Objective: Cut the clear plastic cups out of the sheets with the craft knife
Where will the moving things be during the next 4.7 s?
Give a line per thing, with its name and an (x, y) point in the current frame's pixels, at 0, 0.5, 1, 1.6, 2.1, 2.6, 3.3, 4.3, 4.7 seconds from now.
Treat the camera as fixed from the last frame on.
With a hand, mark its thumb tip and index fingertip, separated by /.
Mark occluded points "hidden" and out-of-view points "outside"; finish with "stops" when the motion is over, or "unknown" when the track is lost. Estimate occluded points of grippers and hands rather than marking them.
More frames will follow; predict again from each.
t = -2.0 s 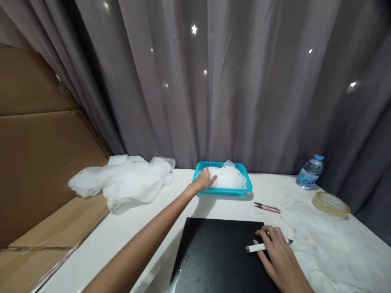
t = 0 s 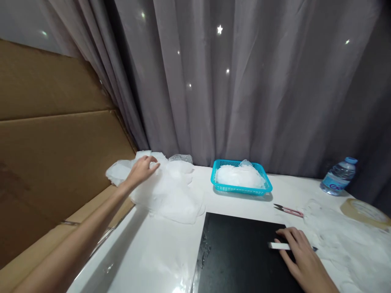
white pen-style craft knife: (291, 247) (288, 244) (290, 247) (288, 245) (288, 246) (288, 246) (284, 256) (251, 220) (251, 222)
clear molded plastic cup sheet: hidden hidden (153, 160) (158, 149) (124, 130) (122, 98) (215, 217) (214, 261) (217, 262)
bunch of translucent white sheets: (168, 194) (170, 192) (163, 193) (161, 184) stops
left hand: (160, 163)/(157, 163) (159, 164)/(156, 160) (154, 159)/(152, 155) (160, 144)/(156, 141) (121, 90)/(111, 90) (123, 32)/(117, 40) (212, 150)/(205, 159) (226, 212)/(230, 196) (232, 213)/(229, 220)
right hand: (279, 241)/(276, 234) (278, 238)/(274, 230) (279, 242)/(274, 232) (277, 239)/(273, 229) (279, 240)/(274, 231) (278, 240)/(274, 232) (268, 251)/(260, 224) (243, 216)/(236, 221) (244, 218)/(243, 224)

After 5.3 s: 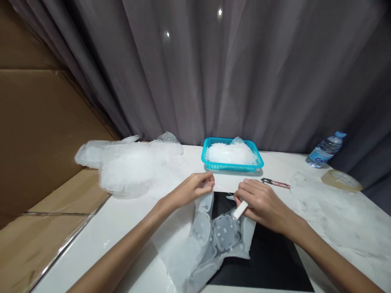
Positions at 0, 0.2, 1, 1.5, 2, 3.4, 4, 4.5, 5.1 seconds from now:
white pen-style craft knife: (243, 207) (243, 199) (269, 207) stops
pink thread snips: (276, 183) (276, 183) (273, 182) (271, 181) (248, 189) (233, 201) (240, 204) (257, 188) (257, 191)
clear molded plastic cup sheet: (205, 240) (207, 241) (210, 240) (209, 241) (209, 235) (213, 226) (197, 231) (223, 224) (223, 220)
left hand: (216, 185)/(209, 190) (226, 195)/(224, 198) (226, 208)/(231, 209) (220, 205)/(228, 203) (220, 199)/(226, 199) (217, 199)/(220, 201) (200, 165)/(201, 168) (224, 222)/(226, 209) (223, 208)/(222, 212)
right hand: (238, 197)/(239, 204) (239, 196)/(237, 198) (270, 187)/(272, 184) (275, 182)/(272, 182) (245, 189)/(243, 194) (230, 204)/(227, 197) (233, 214)/(248, 212) (255, 191)/(264, 195) (254, 193)/(265, 196)

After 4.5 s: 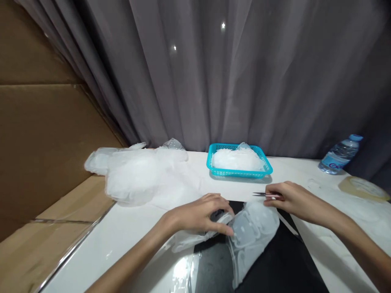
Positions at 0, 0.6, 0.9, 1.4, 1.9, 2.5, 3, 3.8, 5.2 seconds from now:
pink thread snips: (268, 195) (269, 198) (252, 190) (257, 202) outside (266, 202) (248, 249) (246, 228) (247, 229)
clear molded plastic cup sheet: (232, 236) (231, 231) (231, 241) (221, 249) (219, 238) (216, 222) (218, 228) (219, 230) (220, 231)
left hand: (233, 233)/(235, 219) (232, 218)/(230, 222) (232, 222)/(227, 230) (227, 243)/(223, 242) (218, 234)/(211, 220) (229, 224)/(239, 200) (232, 231)/(250, 204) (231, 235)/(251, 207) (233, 235)/(250, 207)
right hand: (266, 199)/(276, 204) (265, 202)/(278, 205) (246, 193)/(244, 206) (249, 207)/(247, 228) (233, 265)/outside (267, 194)/(256, 208) (249, 250)/(236, 255) (241, 224)/(243, 237) (241, 218)/(250, 238)

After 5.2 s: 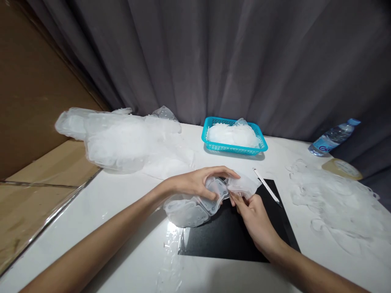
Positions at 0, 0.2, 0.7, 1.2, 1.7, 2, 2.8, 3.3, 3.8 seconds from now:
pink thread snips: (236, 198) (233, 196) (238, 202) (249, 213) (276, 210) (265, 204) (252, 197) stops
clear molded plastic cup sheet: (209, 199) (208, 200) (201, 198) (175, 216) (167, 178) (97, 166) (121, 211) stops
bunch of translucent white sheets: (129, 143) (129, 143) (129, 143) (129, 143) (129, 143) (130, 143) (131, 143) (130, 138) (105, 128)
left hand: (223, 203)/(241, 179) (221, 205)/(242, 178) (216, 201)/(236, 177) (194, 232)/(204, 229) (177, 141)/(171, 145) (96, 101)/(95, 102) (149, 143)/(133, 122) (143, 127)/(140, 119) (102, 106)/(92, 99)
right hand: (232, 188)/(237, 205) (231, 188)/(236, 206) (231, 195)/(234, 212) (237, 211)/(245, 215) (255, 211)/(273, 218) (249, 204)/(262, 213) (243, 196)/(250, 200) (243, 196)/(247, 200) (244, 195)/(248, 199)

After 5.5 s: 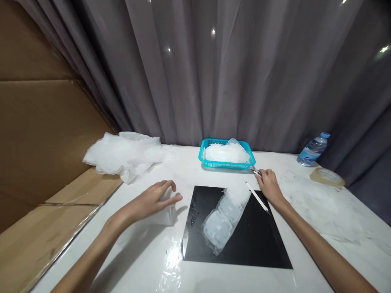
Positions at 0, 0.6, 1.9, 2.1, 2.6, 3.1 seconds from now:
pink thread snips: (257, 173) (261, 175) (265, 176) stops
clear molded plastic cup sheet: (160, 213) hidden (143, 225) stops
water bottle with blue label: (313, 150) (313, 150) (305, 151) (304, 151) (223, 189) (221, 184)
blue bottle cap: (325, 135) (325, 135) (316, 136) (314, 137) (237, 160) (232, 168)

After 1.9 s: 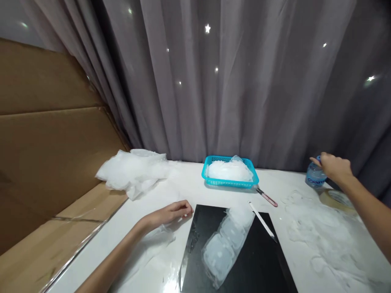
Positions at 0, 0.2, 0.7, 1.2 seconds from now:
water bottle with blue label: (312, 170) (310, 171) (226, 210) (225, 203)
blue bottle cap: (321, 155) (319, 156) (240, 179) (236, 188)
left hand: (192, 211)/(189, 217) (200, 203)/(198, 208) (245, 204)/(239, 186) (228, 206)/(230, 190)

